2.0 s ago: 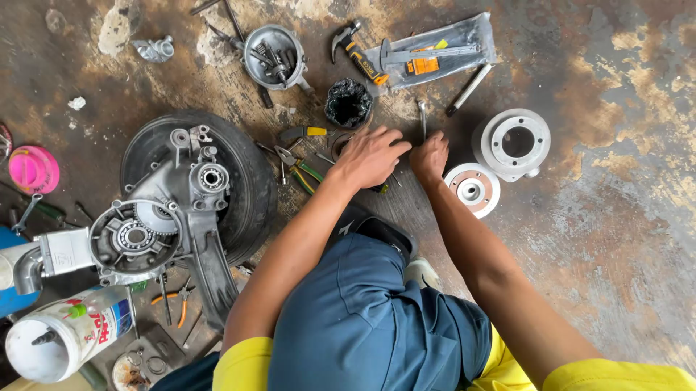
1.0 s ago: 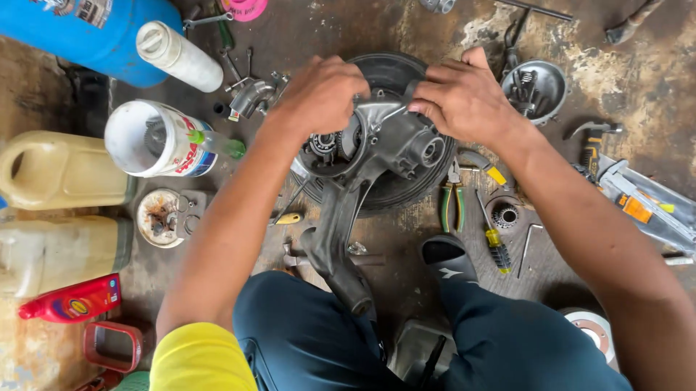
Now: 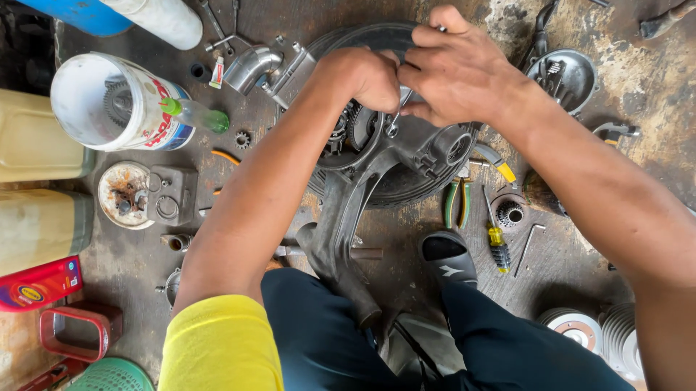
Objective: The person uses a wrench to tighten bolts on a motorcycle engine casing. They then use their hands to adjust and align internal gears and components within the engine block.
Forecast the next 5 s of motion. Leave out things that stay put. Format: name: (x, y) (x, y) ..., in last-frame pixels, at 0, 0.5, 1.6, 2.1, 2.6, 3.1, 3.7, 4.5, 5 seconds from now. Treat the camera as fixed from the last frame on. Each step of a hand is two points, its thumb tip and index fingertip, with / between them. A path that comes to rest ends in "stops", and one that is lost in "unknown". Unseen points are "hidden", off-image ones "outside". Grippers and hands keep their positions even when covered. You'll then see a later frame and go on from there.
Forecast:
silver combination wrench: (413, 79) (415, 76) (430, 90) (419, 82) (412, 79) (407, 75) (405, 76) (445, 90) (441, 84)
grey metal motorcycle engine casing: (370, 155) (363, 153) (361, 153) (360, 151) (363, 151) (365, 151) (370, 152) (374, 149) (382, 140)
left hand: (390, 106)/(380, 98) (378, 98)/(374, 99) (384, 111)/(373, 104) (381, 103)/(378, 102) (383, 109)/(385, 103) (379, 115)/(386, 105) (382, 114)/(374, 99) (376, 99)/(396, 110) (372, 103)/(382, 107)
right hand: (408, 105)/(414, 76) (405, 106)/(416, 75) (419, 109)/(433, 87) (412, 107)/(428, 76) (410, 106)/(417, 67) (404, 106)/(412, 60) (404, 105)/(407, 56) (426, 116)/(446, 78) (420, 112)/(444, 75)

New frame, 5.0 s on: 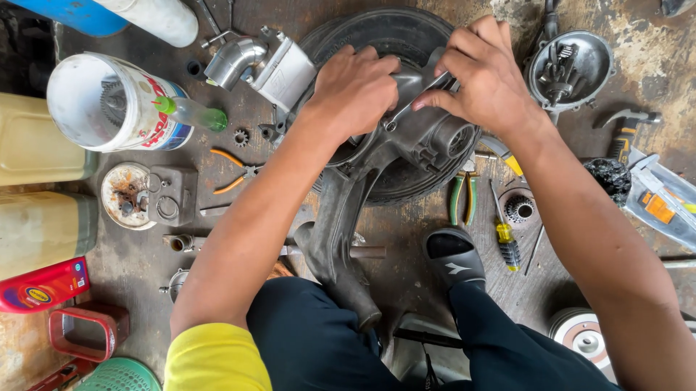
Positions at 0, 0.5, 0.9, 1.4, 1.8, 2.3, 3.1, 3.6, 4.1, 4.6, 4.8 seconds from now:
silver combination wrench: (437, 83) (430, 73) (432, 72) (439, 76) (408, 73) (397, 70) (394, 68) (409, 65) (395, 65) (398, 62) (403, 61)
left hand: (367, 104)/(378, 108) (367, 97)/(377, 104) (367, 94)/(378, 100) (368, 95)/(379, 99) (366, 87)/(368, 94) (364, 89)/(371, 93) (375, 94)/(374, 91) (379, 92)/(375, 82) (378, 94)/(374, 84) (375, 96)/(366, 83) (372, 88)/(372, 77)
right hand: (416, 113)/(439, 74) (406, 104)/(438, 62) (412, 100)/(434, 61) (419, 101)/(441, 61) (406, 99)/(421, 64) (397, 96)/(403, 59) (398, 94)/(399, 48) (402, 95)/(419, 42) (393, 92)/(404, 46) (388, 88)/(407, 38) (394, 90)/(411, 37)

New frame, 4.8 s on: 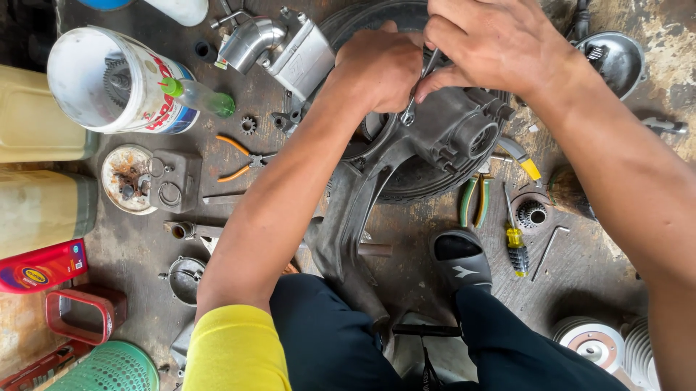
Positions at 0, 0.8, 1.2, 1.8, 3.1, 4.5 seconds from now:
silver combination wrench: (432, 62) (453, 66) (448, 68) (452, 69) (458, 55) (430, 72)
left hand: (393, 87)/(394, 75) (394, 84)/(394, 66) (399, 91)/(396, 87) (398, 87)/(396, 90) (394, 92)/(400, 92) (393, 90)/(397, 79)
right hand: (418, 91)/(443, 37) (431, 98)/(471, 45) (436, 104)/(469, 56) (433, 108)/(467, 62) (446, 89)/(478, 32) (436, 87)/(441, 60)

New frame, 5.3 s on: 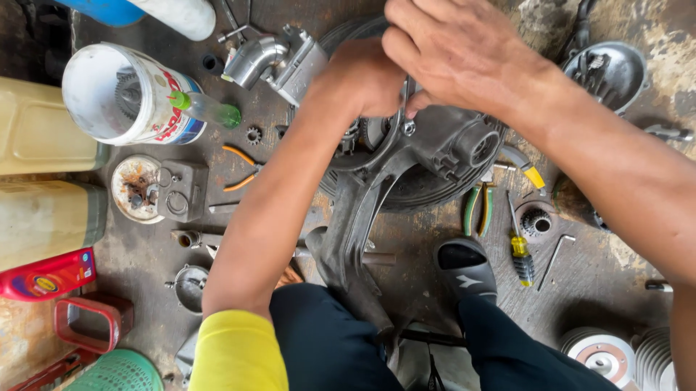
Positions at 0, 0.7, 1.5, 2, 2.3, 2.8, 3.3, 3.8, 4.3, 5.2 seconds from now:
silver combination wrench: (410, 75) (416, 72) (437, 67) (437, 63) (430, 66) (429, 68) (440, 69) (451, 69) (446, 68) (415, 60)
left hand: (387, 100)/(386, 87) (392, 95)/(365, 89) (396, 89)/(371, 79) (392, 87)/(367, 82) (393, 87)/(375, 74) (421, 71)/(403, 59) (419, 78)/(395, 67) (408, 76)/(385, 74) (408, 83)/(378, 78) (388, 84)/(372, 36)
right hand: (412, 114)/(409, 44) (416, 110)/(423, 47) (429, 107)/(449, 41) (422, 81)/(430, 35) (437, 35)/outside outside/(435, 32) outside/(465, 0) outside/(493, 1) outside (394, 14)/(396, 6)

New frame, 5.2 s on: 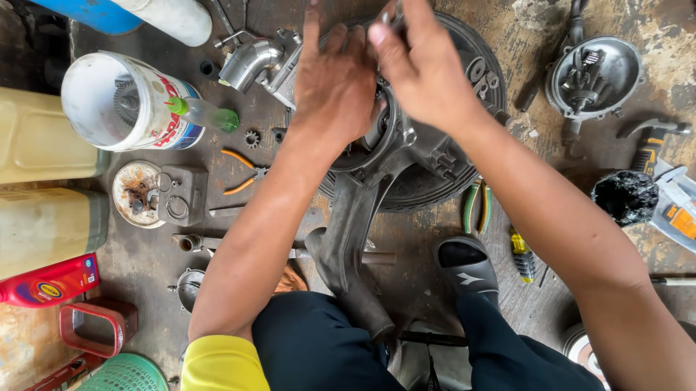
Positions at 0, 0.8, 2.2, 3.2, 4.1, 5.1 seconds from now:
silver combination wrench: (398, 74) (490, 122) (478, 131) (503, 118) hidden (438, 77)
left hand: (375, 95)/(358, 49) (371, 99)/(389, 75) (368, 94)/(383, 89) (377, 85)/(379, 81) (382, 92)/(376, 85) (386, 87)/(383, 89)
right hand: (376, 30)/(378, 23) (407, 126)/(416, 117) (406, 122)/(412, 110) (427, 117)/(427, 105) (433, 100)/(429, 74) (451, 17)/(476, 17)

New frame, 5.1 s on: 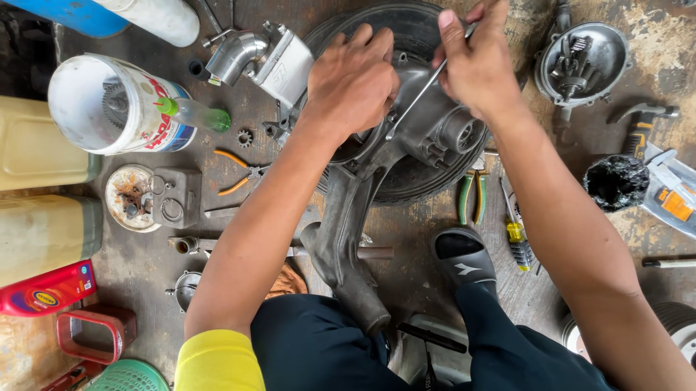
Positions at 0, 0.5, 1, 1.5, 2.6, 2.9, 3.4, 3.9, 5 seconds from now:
silver combination wrench: (433, 78) (435, 66) (439, 71) (439, 63) (455, 117) (451, 117) (437, 131) stops
left hand: (380, 90)/(378, 92) (380, 87)/(379, 89) (380, 88)/(380, 87) (381, 86)/(380, 87) (373, 94)/(375, 91) (376, 93)/(376, 92) (381, 82)/(382, 77) stops
right hand: (444, 18)/(469, 18) (458, 22)/(466, 29) (451, 40)/(467, 40) (448, 35)/(465, 19) (414, 124)/(419, 109) (406, 124)/(412, 118) (402, 130)/(409, 125) (404, 134)/(410, 120) (401, 129)/(405, 117)

